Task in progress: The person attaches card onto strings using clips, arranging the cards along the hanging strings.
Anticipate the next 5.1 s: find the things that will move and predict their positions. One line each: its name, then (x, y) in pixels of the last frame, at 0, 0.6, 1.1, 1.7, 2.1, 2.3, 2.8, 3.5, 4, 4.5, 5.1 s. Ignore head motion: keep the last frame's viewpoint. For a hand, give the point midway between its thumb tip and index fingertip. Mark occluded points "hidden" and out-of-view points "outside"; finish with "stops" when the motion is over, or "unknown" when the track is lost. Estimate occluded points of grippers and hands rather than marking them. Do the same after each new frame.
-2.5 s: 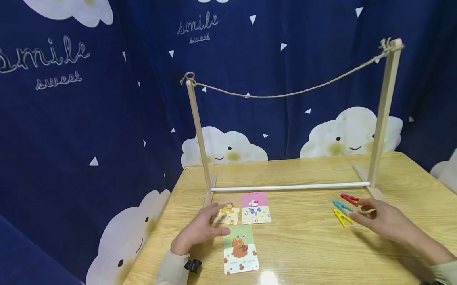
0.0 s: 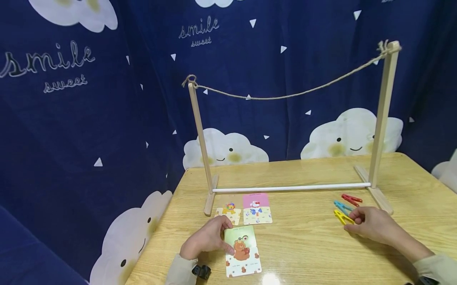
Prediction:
green and white bear card: (242, 250) (241, 249) (240, 248) (240, 245) (241, 233) (240, 223) (235, 203) (230, 173) (229, 159) (229, 151) (229, 144)
yellow clothespin: (343, 218) (343, 218) (341, 213) (336, 204) (336, 198) (335, 195) (329, 186) (312, 156) (297, 132) (290, 114) (275, 92)
left hand: (236, 239) (234, 236) (234, 233) (232, 228) (233, 221) (232, 215) (224, 199) (223, 166) (220, 149) (221, 141) (222, 133)
right hand: (348, 222) (349, 222) (348, 216) (344, 205) (343, 199) (342, 195) (338, 185) (320, 153) (304, 129) (296, 109) (280, 87)

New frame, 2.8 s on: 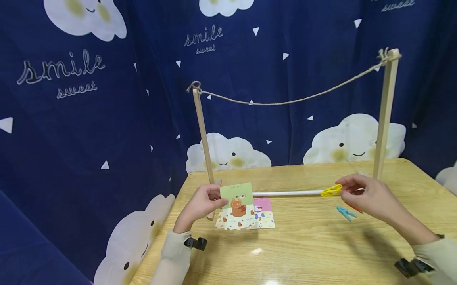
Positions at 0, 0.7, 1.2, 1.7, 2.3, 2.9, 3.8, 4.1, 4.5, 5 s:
green and white bear card: (238, 207) (232, 176) (231, 163) (231, 155) (231, 148) (230, 143) (230, 136) stops
yellow clothespin: (331, 191) (314, 160) (299, 137) (292, 119) (277, 97) (269, 90) (250, 85) (243, 88) (239, 93) (237, 97)
left hand: (226, 202) (226, 169) (223, 153) (224, 145) (225, 137) (223, 133) (223, 126) stops
right hand: (340, 190) (322, 158) (306, 134) (298, 114) (282, 93) (273, 84) (257, 79) (250, 82) (245, 87) (243, 91)

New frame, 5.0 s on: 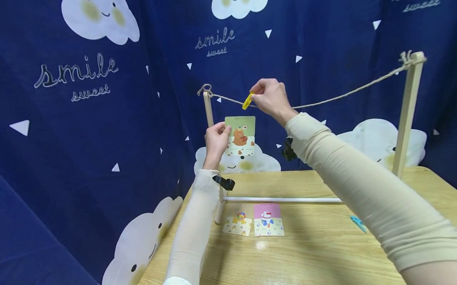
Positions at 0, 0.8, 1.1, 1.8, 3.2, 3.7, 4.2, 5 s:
yellow clothespin: (248, 101) (247, 105) (247, 106) (247, 105) (245, 110) stops
left hand: (233, 126) (234, 121) (235, 120) (235, 118) (226, 118) (235, 135) (244, 162) (246, 190)
right hand: (254, 94) (252, 98) (253, 99) (251, 98) (277, 94) (303, 113) (323, 147) (359, 194)

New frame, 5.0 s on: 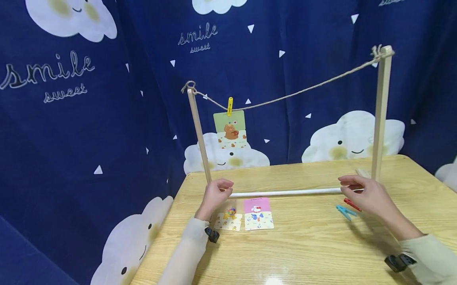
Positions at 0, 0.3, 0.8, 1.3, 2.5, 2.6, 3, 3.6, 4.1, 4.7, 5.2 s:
left hand: (234, 186) (235, 190) (235, 196) (235, 200) (236, 204) (235, 205) (236, 206) (235, 206) (237, 209) stops
right hand: (341, 184) (343, 192) (344, 200) (346, 206) (348, 209) (348, 208) (350, 209) (351, 212) stops

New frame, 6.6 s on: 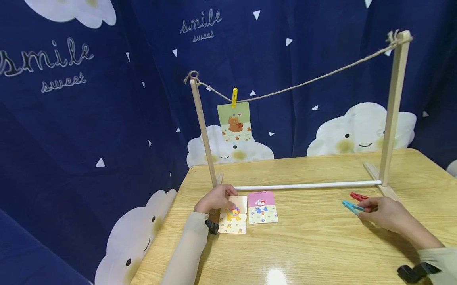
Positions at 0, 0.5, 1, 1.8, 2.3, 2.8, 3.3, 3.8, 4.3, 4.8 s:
left hand: (239, 201) (240, 199) (240, 197) (241, 195) (241, 194) (241, 193) stops

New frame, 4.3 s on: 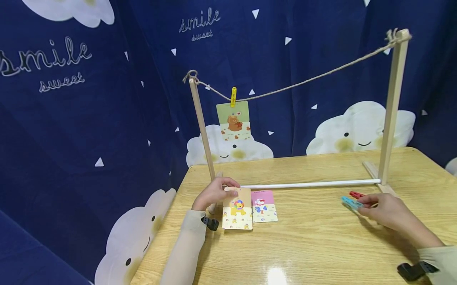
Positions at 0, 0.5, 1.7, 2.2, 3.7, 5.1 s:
light blue clothespin: (352, 203) (351, 202) (352, 198) (352, 196) (350, 193) (346, 189)
right hand: (359, 205) (358, 205) (358, 201) (360, 199) (356, 196) (352, 192)

